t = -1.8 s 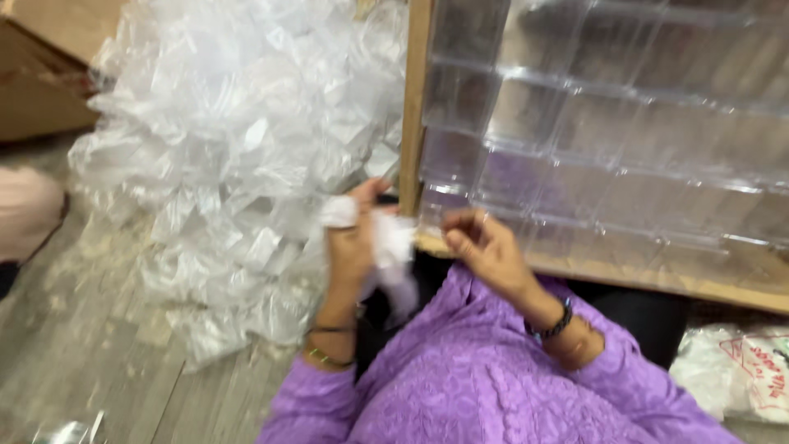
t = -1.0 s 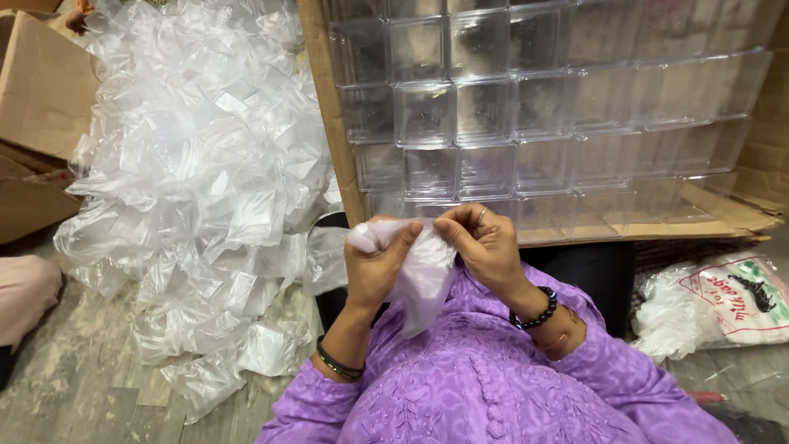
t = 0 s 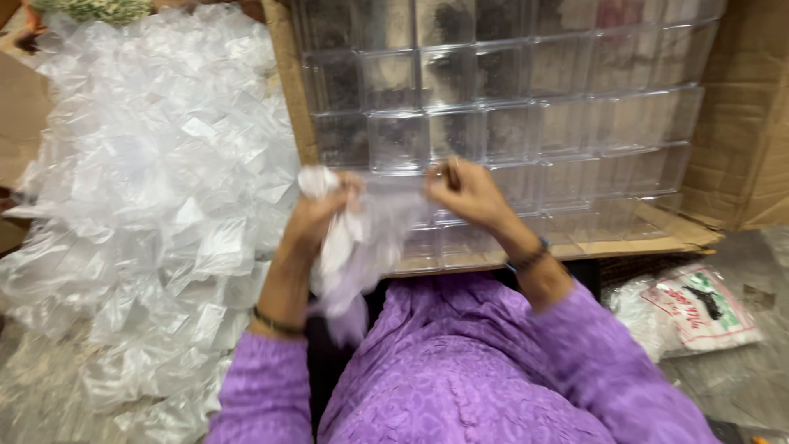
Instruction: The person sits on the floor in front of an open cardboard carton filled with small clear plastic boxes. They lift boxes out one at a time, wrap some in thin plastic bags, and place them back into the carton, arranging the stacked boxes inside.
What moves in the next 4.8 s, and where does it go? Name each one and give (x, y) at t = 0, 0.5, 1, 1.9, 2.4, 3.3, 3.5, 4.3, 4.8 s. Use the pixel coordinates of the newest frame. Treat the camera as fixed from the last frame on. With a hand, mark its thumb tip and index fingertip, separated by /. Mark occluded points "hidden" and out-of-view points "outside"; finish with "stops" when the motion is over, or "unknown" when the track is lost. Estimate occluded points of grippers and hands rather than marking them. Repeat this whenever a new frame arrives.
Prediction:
bunch of thin plastic bags: (339, 241) (347, 194) (284, 349) (253, 264) (389, 262) (407, 275) (407, 272) (400, 187) (396, 228)
thin translucent plastic bag: (392, 220) (382, 154) (319, 355) hidden hidden hidden hidden hidden hidden
thin translucent plastic bag: hidden hidden hidden hidden hidden hidden hidden (440, 155) (439, 172)
left hand: (347, 188)/(356, 180) (361, 135)/(367, 141) (288, 309)/(314, 315) (243, 211)/(250, 220) (400, 237)/(398, 239) (424, 240)/(411, 254) (422, 249)/(413, 248) (418, 116)/(410, 117) (401, 163)/(409, 170)
right hand: (435, 182)/(437, 172) (415, 121)/(416, 130) (341, 296)/(337, 295) (367, 267)/(367, 254) (428, 237)/(422, 230) (445, 240)/(443, 239) (447, 239)/(446, 242) (477, 124)/(482, 111) (490, 141)/(485, 147)

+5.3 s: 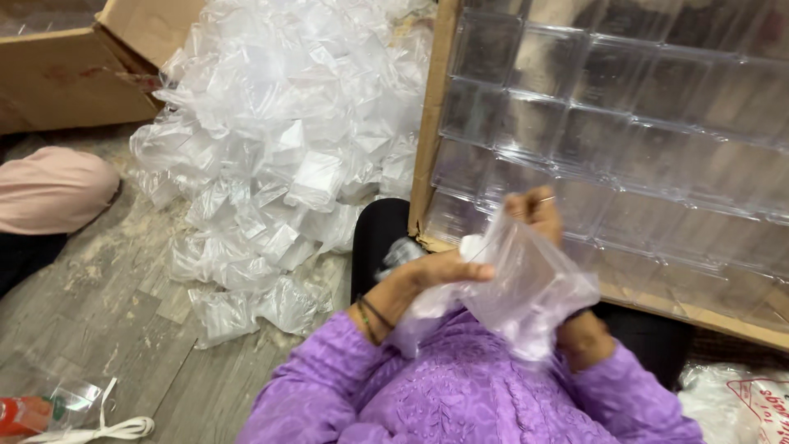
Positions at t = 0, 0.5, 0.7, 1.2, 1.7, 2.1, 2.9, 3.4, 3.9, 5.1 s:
bunch of thin plastic bags: (432, 302) (320, 224) (369, 224) (462, 249) (487, 271) (464, 260) (537, 220) (443, 283) (311, 223) (490, 282)
thin translucent plastic bag: (528, 284) (298, 152) (298, 152) hidden hidden hidden hidden hidden hidden hidden
thin translucent plastic bag: hidden hidden hidden hidden hidden (563, 255) (622, 164) (544, 276) (287, 130) (285, 143)
left hand: (480, 271)/(495, 263) (317, 153)/(302, 171) (358, 163)/(366, 178) (486, 219)/(473, 225) (517, 231)/(499, 245) (516, 217)/(524, 222) (593, 140)/(592, 149) (519, 245)/(521, 245) (279, 128)/(294, 151) (518, 260)/(513, 259)
right hand: (523, 200)/(528, 209) (479, 230)/(490, 235) (470, 219)/(473, 219) (518, 230)/(512, 229) (557, 235)/(538, 243) (623, 237)/(618, 229) (703, 164)/(695, 171) (561, 190)/(561, 194) (498, 229)/(503, 231) (537, 256)/(531, 257)

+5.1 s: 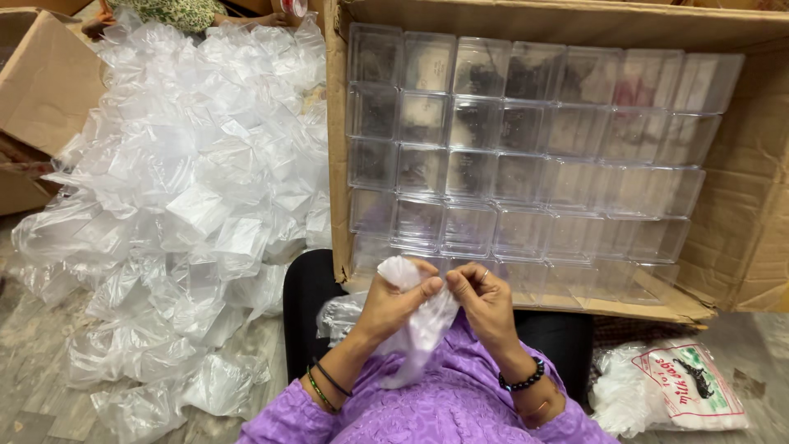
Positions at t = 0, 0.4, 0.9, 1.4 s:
bunch of thin plastic bags: (417, 308) (409, 319) (403, 323) (349, 309)
thin translucent plastic bag: hidden hidden (425, 320) (399, 318)
left hand: (435, 282)/(432, 283) (425, 280)/(415, 298) (419, 286)/(421, 296) (370, 271)/(373, 273)
right hand: (453, 277)/(448, 279) (433, 289)/(431, 291) (439, 283)/(436, 291) (437, 279)/(437, 270)

